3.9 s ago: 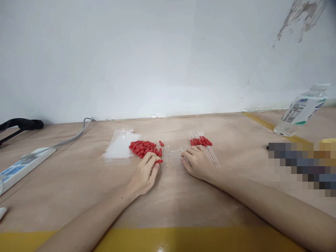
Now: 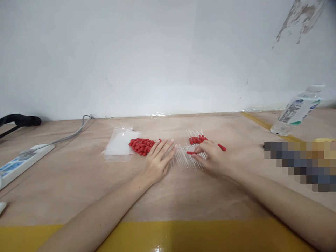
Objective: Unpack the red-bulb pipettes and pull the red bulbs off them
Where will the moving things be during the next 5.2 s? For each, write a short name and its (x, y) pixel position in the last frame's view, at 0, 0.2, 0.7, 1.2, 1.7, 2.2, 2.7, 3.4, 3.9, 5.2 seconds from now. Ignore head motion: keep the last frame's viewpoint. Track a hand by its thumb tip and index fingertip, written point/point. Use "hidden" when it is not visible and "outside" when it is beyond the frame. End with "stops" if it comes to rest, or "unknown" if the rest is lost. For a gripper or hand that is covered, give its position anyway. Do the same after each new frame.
red rubber bulb: (191, 153) (187, 163) (187, 165) (187, 167) (225, 134) (218, 142) hidden hidden hidden (219, 142)
clear pipette tube: (180, 150) (178, 163) (178, 167) (178, 168) (165, 145) (164, 152) hidden hidden hidden hidden
red rubber bulb: hidden hidden hidden hidden hidden (208, 141) (208, 141) (204, 137) (194, 147) (185, 164)
clear pipette tube: hidden hidden hidden hidden hidden hidden hidden (198, 132) (180, 144) (179, 164)
left hand: (171, 158)/(178, 149) (177, 165)/(179, 160) (177, 169)/(178, 167) (174, 169)/(177, 167) (160, 153)/(165, 143) (163, 154)/(165, 155) (167, 157)/(167, 154) (167, 158)/(168, 156) (170, 155)/(174, 146) (176, 166)/(180, 163)
right hand: (194, 154)/(198, 155) (192, 164)/(195, 168) (184, 169)/(185, 169) (191, 168)/(186, 167) (223, 136)/(222, 134) (218, 141)/(219, 142) (207, 137)/(211, 142) (204, 137)/(207, 141) (200, 149)/(199, 149) (188, 165)/(182, 162)

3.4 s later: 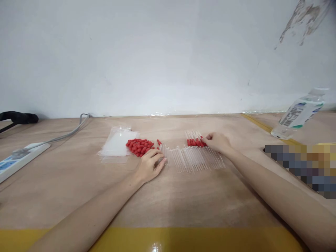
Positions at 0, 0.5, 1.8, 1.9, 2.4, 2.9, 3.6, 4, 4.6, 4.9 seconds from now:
red rubber bulb: (203, 139) (193, 149) (183, 167) (183, 167) (207, 142) (221, 139) (219, 140) stops
clear pipette tube: (197, 134) (178, 146) (177, 166) (177, 167) (166, 151) (163, 150) hidden hidden hidden hidden
red rubber bulb: hidden hidden hidden hidden hidden (205, 143) (205, 143) (206, 139) (182, 159) (181, 161)
clear pipette tube: hidden hidden hidden hidden hidden hidden hidden (199, 135) (173, 160) (174, 161)
left hand: (164, 160)/(166, 158) (167, 157)/(172, 148) (174, 168)/(178, 166) (174, 168)/(177, 166) (163, 154)/(165, 153) (162, 154)/(165, 154) (170, 171)/(171, 156) (169, 169)/(171, 155) (171, 163)/(174, 159) (173, 164)/(175, 160)
right hand: (203, 139)/(206, 143) (199, 151)/(198, 151) (185, 168)/(180, 165) (187, 168)/(181, 165) (207, 146)/(204, 141) (222, 140)/(222, 140) (210, 139)/(210, 140) (206, 138)/(207, 142) (187, 159)/(184, 158) (179, 166)/(176, 158)

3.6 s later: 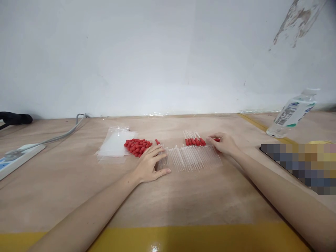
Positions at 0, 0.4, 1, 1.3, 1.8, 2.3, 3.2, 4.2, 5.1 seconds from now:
red rubber bulb: (203, 142) (203, 139) (181, 158) (180, 161) (181, 165) (205, 139) (215, 140) hidden (216, 140)
clear pipette tube: hidden (197, 134) (171, 160) (173, 161) (174, 163) (167, 152) hidden hidden hidden
red rubber bulb: hidden hidden hidden hidden hidden hidden (205, 142) (198, 140) (182, 164)
clear pipette tube: hidden hidden hidden hidden hidden hidden (199, 135) (193, 132) (176, 164)
left hand: (169, 171)/(170, 155) (167, 168)/(169, 154) (169, 162)/(172, 158) (172, 163)/(173, 159) (172, 165)/(173, 163) (160, 155)/(164, 151) (172, 167)/(170, 154) (168, 169)/(168, 148) (174, 166)/(176, 163)
right hand: (208, 138)/(208, 139) (204, 137)/(205, 141) (185, 159)/(183, 157) (177, 166)/(175, 157) (181, 164)/(178, 163) (206, 142)/(203, 140) (217, 138)/(217, 138) (196, 138)/(199, 144) (182, 166)/(179, 162)

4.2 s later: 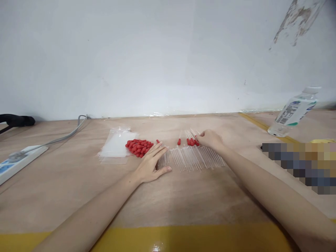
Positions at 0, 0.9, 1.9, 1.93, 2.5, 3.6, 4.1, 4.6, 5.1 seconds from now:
red rubber bulb: (200, 140) (183, 164) (204, 148) (207, 144) (218, 136) hidden hidden hidden hidden
clear pipette tube: (194, 132) (177, 164) (167, 153) (167, 152) (166, 152) hidden hidden hidden hidden
red rubber bulb: hidden (206, 142) (206, 142) (206, 142) (206, 142) (206, 141) (189, 157) (182, 167) (184, 169)
clear pipette tube: hidden (200, 135) (200, 135) (200, 135) (200, 135) (200, 134) (179, 157) (177, 166) (178, 168)
left hand: (170, 169)/(169, 148) (175, 166)/(178, 163) (160, 157)/(164, 154) (160, 156)/(164, 152) (166, 159)/(172, 154) (169, 165)/(171, 149) (170, 163)/(176, 151) (175, 169)/(177, 165) (174, 169)/(177, 167)
right hand: (197, 138)/(200, 143) (183, 166)/(180, 162) (205, 149)/(202, 146) (207, 146)/(204, 142) (222, 137)/(222, 134) (205, 140)/(208, 143) (193, 157)/(187, 155) (182, 167)/(179, 164) (185, 169)/(182, 167)

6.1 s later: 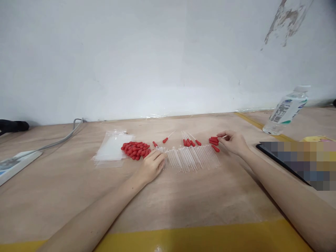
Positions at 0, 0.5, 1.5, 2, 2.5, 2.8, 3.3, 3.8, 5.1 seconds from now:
red rubber bulb: (198, 143) (198, 143) (195, 139) (188, 151) (180, 168) (197, 153) (222, 132) (213, 139) hidden
clear pipette tube: (192, 137) (192, 137) (184, 132) (174, 165) (174, 167) (164, 158) (160, 150) hidden hidden
red rubber bulb: hidden hidden hidden (194, 143) (194, 143) (194, 143) (194, 143) (194, 143) (188, 156)
clear pipette tube: hidden hidden hidden hidden hidden hidden (188, 136) (188, 136) (176, 157)
left hand: (164, 159)/(168, 158) (170, 166)/(170, 158) (164, 160)/(167, 150) (173, 169)/(175, 164) (171, 170)/(174, 168) (160, 161)/(163, 160) (160, 155)/(166, 149) (168, 163)/(168, 151) (168, 163)/(172, 151)
right hand: (218, 138)/(217, 137) (215, 141)/(216, 141) (193, 139)/(193, 138) (180, 168)/(176, 165) (181, 169)/(177, 167) (196, 155)/(193, 152) (222, 134)/(222, 131) (215, 137)/(216, 138) (189, 157)/(184, 154)

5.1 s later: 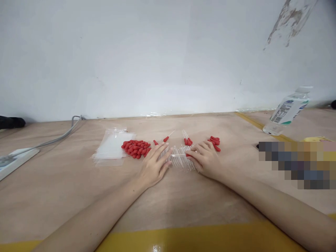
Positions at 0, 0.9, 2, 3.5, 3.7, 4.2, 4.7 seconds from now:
red rubber bulb: (190, 155) (182, 166) (218, 132) hidden hidden hidden hidden
clear pipette tube: (178, 155) (176, 166) (172, 151) hidden hidden hidden hidden
pipette with red bulb: (188, 139) (188, 139) (188, 139) (190, 137) (188, 133) (179, 163) (178, 169)
left hand: (169, 162)/(174, 149) (172, 169)/(175, 168) (170, 162)/(177, 152) (172, 164)/(175, 157) (171, 163)/(174, 151) (175, 166)/(177, 162) (175, 169)/(176, 168)
right hand: (191, 156)/(185, 153) (182, 168)/(179, 165) (221, 134)/(221, 132) (191, 139)/(194, 143) (194, 135)/(195, 138) (186, 166)/(180, 161) (183, 170)/(180, 167)

